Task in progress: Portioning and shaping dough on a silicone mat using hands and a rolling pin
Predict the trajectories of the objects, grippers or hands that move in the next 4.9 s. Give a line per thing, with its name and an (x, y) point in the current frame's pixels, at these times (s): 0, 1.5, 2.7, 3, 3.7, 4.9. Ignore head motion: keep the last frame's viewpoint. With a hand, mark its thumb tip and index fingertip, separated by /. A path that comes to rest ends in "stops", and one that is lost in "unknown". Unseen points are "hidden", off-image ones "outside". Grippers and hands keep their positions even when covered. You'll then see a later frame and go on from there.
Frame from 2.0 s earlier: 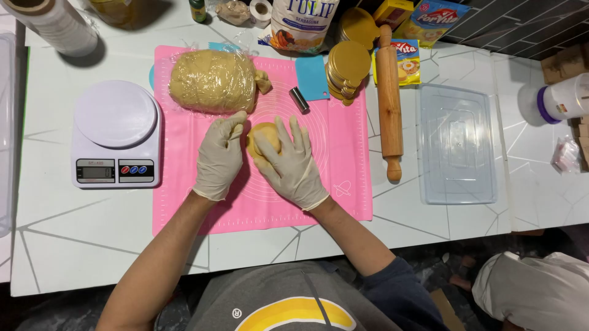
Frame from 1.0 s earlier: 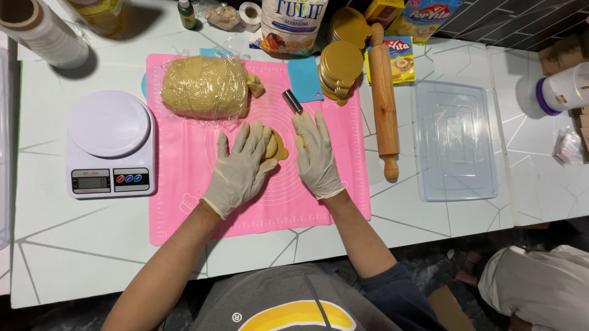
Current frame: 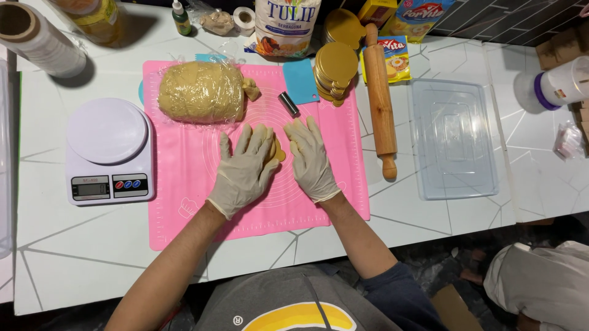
small round dough piece: (266, 148) (253, 146) (258, 146) (261, 147) (258, 146) (264, 147)
round gold cake board with tab: (272, 152) (272, 152) (251, 150) (256, 152) stops
left hand: (280, 162)/(272, 131) (218, 145)/(230, 127) (233, 147)/(245, 130) (264, 165)/(255, 131) (231, 157)/(242, 127) (279, 165)/(264, 133)
right hand: (293, 144)/(284, 129) (245, 166)/(248, 134) (250, 190)/(257, 153) (267, 166)/(271, 139) (249, 182)/(250, 152) (289, 146)/(292, 127)

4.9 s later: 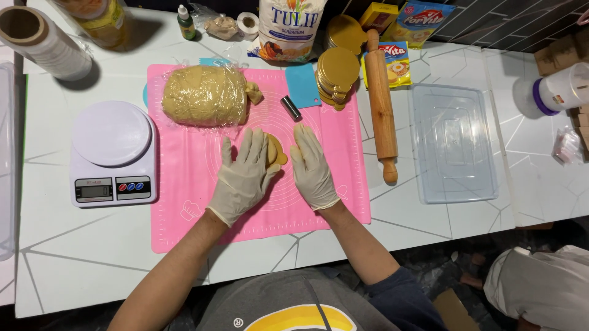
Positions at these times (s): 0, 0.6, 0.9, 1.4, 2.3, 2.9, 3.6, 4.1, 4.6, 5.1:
round gold cake board with tab: (271, 154) (271, 154) (271, 154) (271, 154) (263, 155) (259, 153) (258, 150) (259, 151) (267, 153) (267, 153)
left hand: (281, 168)/(267, 136) (278, 161)/(269, 132) (206, 140)/(209, 118) (209, 138)/(213, 121) (261, 168)/(248, 133) (257, 169)/(250, 136) (230, 150)/(243, 141) (230, 150)/(243, 139) (272, 180)/(260, 139) (288, 184)/(273, 140)
right hand: (291, 149)/(294, 130) (279, 154)/(283, 133) (258, 172)/(266, 142) (246, 172)/(251, 138) (290, 144)/(284, 131) (260, 175)/(257, 148) (244, 182)/(240, 155) (250, 182)/(245, 160) (296, 143)/(290, 135) (301, 141)/(293, 134)

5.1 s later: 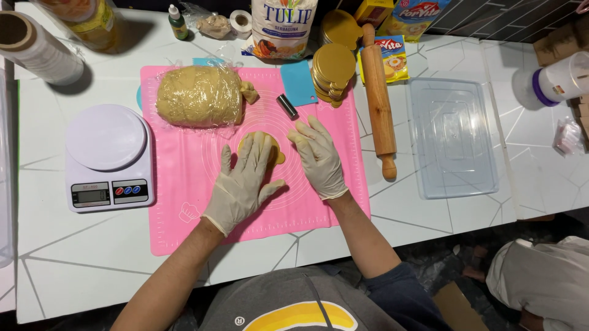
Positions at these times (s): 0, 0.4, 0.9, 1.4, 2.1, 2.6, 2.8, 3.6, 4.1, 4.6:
left hand: (285, 183)/(270, 140) (291, 183)/(272, 139) (278, 163)/(269, 130) (210, 139)/(212, 121) (252, 156)/(250, 129) (281, 177)/(267, 142) (286, 181)/(272, 144) (279, 164)/(269, 133) (213, 137)/(215, 124) (238, 144)/(240, 132)
right hand: (297, 140)/(290, 133) (294, 142)/(286, 135) (289, 145)/(283, 135) (244, 170)/(254, 134) (272, 146)/(274, 121) (296, 139)/(292, 121) (296, 139)/(294, 121) (290, 144)/(287, 127) (251, 170)/(255, 138) (255, 164)/(259, 134)

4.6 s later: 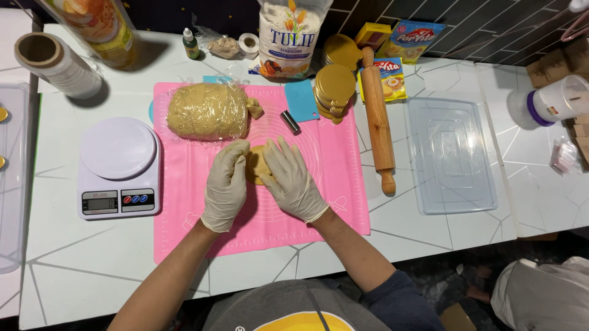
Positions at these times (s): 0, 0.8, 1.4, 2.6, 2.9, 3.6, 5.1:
small metal tube cutter: (291, 122) (291, 122) (291, 122) (289, 119) (287, 121) (262, 158) hidden
left hand: (244, 157)/(246, 146) (245, 158)/(250, 141) (288, 197)/(272, 156) (280, 186)/(277, 156) (244, 159)/(249, 143) (239, 160)/(244, 145) (238, 162)/(244, 145)
right hand: (259, 177)/(264, 149) (277, 162)/(282, 139) (303, 151)/(304, 135) (278, 126)/(289, 108) (275, 126)/(287, 124) (266, 166)/(258, 155) (262, 164)/(270, 160)

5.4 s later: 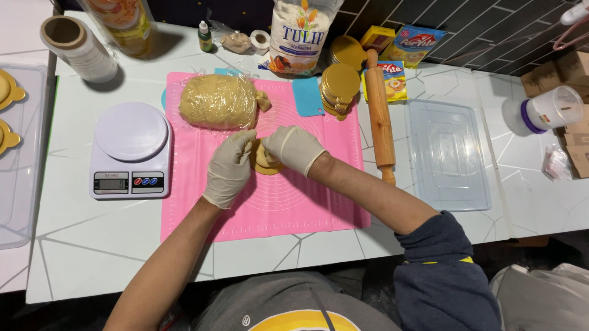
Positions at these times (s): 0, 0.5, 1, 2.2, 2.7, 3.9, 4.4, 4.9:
small metal tube cutter: hidden hidden (272, 147) (278, 143) (302, 129) (303, 134) stops
small dough plug: hidden hidden hidden hidden hidden (260, 141) (265, 108) (263, 103)
left hand: (247, 149)/(254, 132) (248, 147)/(256, 132) (249, 148)/(257, 134) (269, 166)/(275, 145) (277, 160)/(280, 139) (270, 152)/(257, 128) (231, 128)/(218, 123) (232, 130)/(223, 142)
right hand: (268, 157)/(278, 149) (266, 154)/(276, 149) (261, 158)/(267, 151) (264, 152)/(260, 145) (308, 129)/(309, 120) (262, 155)/(263, 133) (259, 121)/(266, 105) (265, 93)/(269, 93)

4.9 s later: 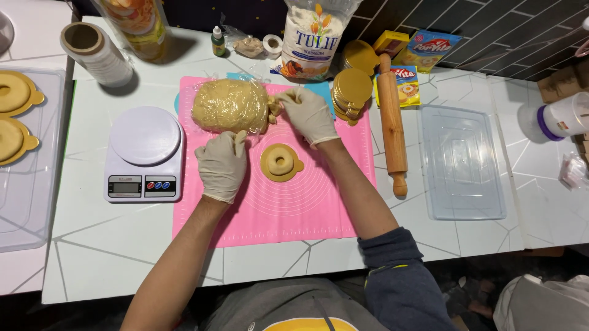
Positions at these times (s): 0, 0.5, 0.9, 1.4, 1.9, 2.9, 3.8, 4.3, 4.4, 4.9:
small metal tube cutter: (315, 139) (315, 139) (315, 139) hidden hidden (315, 140) (326, 141) (321, 151) stops
left hand: (245, 134)/(235, 146) (257, 147)/(249, 149) (284, 156)/(281, 149) (284, 159)/(281, 133) (249, 135)/(251, 122) (281, 182)/(272, 152) (284, 194)/(273, 151) stops
right hand: (278, 98)/(282, 97) (251, 68)/(262, 74) (289, 88)/(295, 96) (271, 131)/(266, 84) (271, 123)/(281, 82) (306, 147)/(313, 132) (313, 147)/(318, 136) (294, 179)/(300, 154) (306, 169)/(297, 160) (306, 164)/(297, 157)

